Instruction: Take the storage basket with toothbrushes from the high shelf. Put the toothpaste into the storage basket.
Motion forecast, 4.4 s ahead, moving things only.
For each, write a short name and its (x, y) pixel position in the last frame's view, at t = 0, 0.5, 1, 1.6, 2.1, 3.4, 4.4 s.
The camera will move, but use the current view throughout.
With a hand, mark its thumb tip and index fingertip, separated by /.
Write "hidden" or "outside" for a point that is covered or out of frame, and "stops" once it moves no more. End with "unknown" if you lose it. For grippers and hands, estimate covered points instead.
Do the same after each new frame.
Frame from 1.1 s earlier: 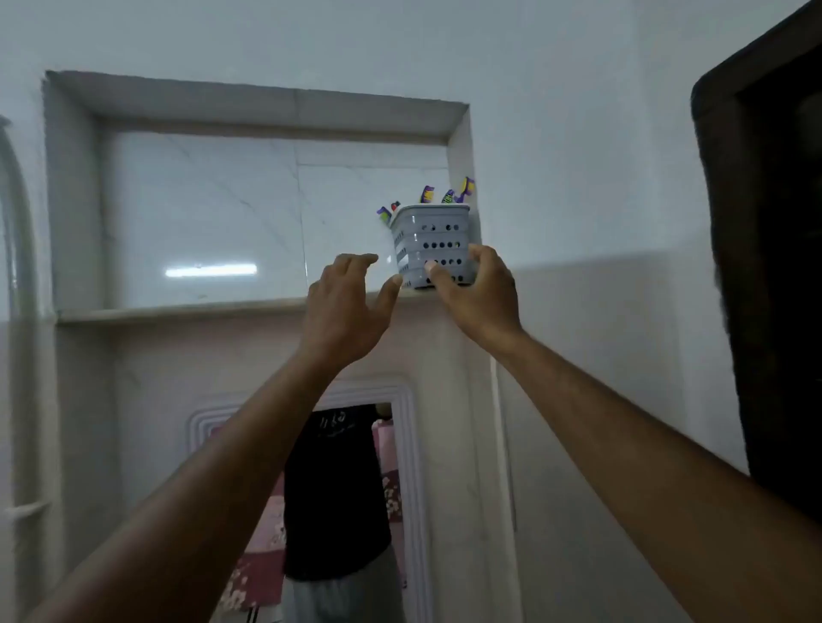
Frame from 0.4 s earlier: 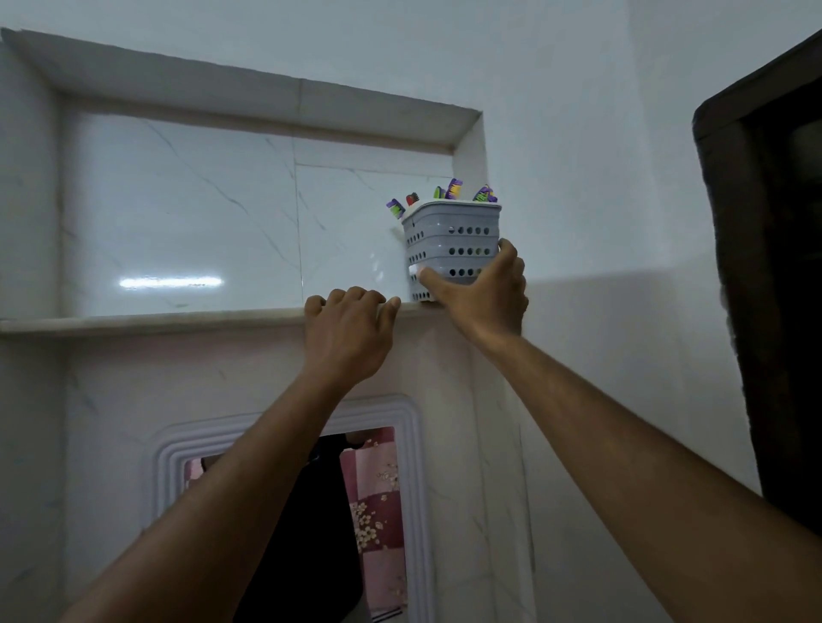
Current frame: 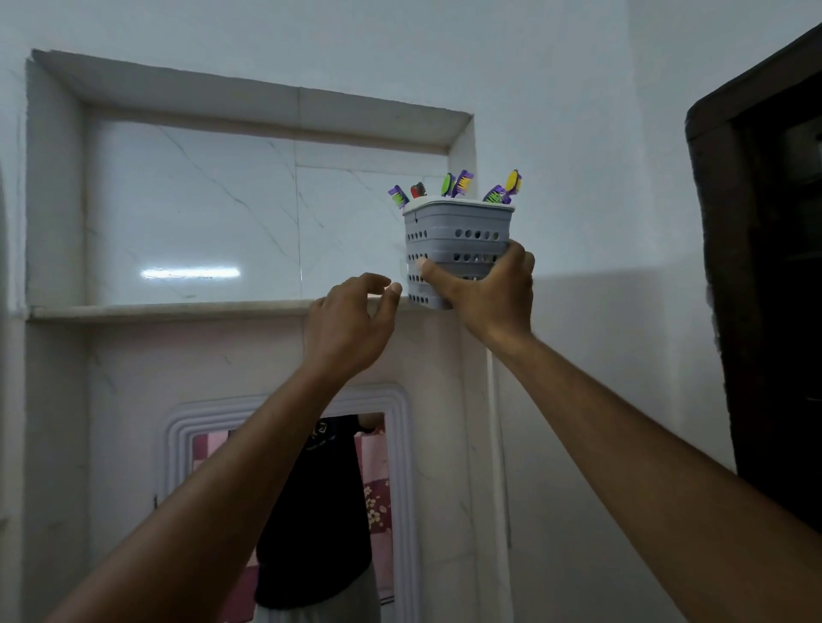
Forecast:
gray perforated toothbrush basket: (459, 251) (504, 444) outside outside outside outside outside
left hand: (395, 283)/(392, 287) (422, 446)/(421, 437) outside outside outside outside outside
right hand: (419, 264)/(488, 243) (482, 477)/(532, 406) outside outside outside outside outside

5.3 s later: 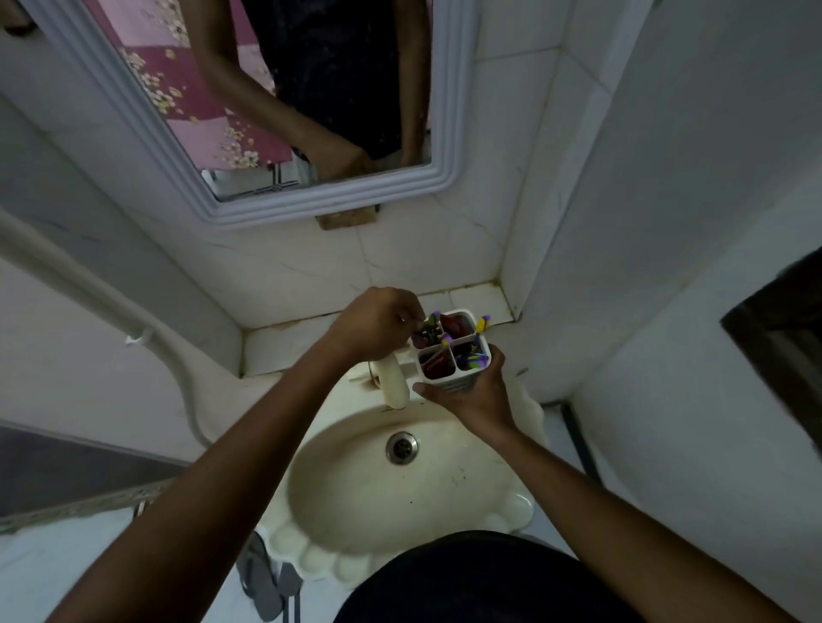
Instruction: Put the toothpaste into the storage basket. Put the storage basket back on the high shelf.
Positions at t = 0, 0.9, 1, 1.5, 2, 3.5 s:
gray perforated toothbrush basket: (451, 353) (473, 301) (485, 289) (694, 213) hidden hidden
red toothpaste tube: (453, 325) (478, 234) (490, 216) (742, 36) hidden hidden
red and purple toothpaste tube: (438, 364) (455, 274) (465, 258) (651, 117) hidden hidden
left hand: (411, 322)/(416, 322) (397, 293)/(394, 275) (408, 288)/(403, 269) (513, 231)/(491, 195) unknown
right hand: (417, 388)/(476, 343) (438, 306)/(505, 265) (449, 295)/(519, 249) (657, 212)/(743, 127) unknown

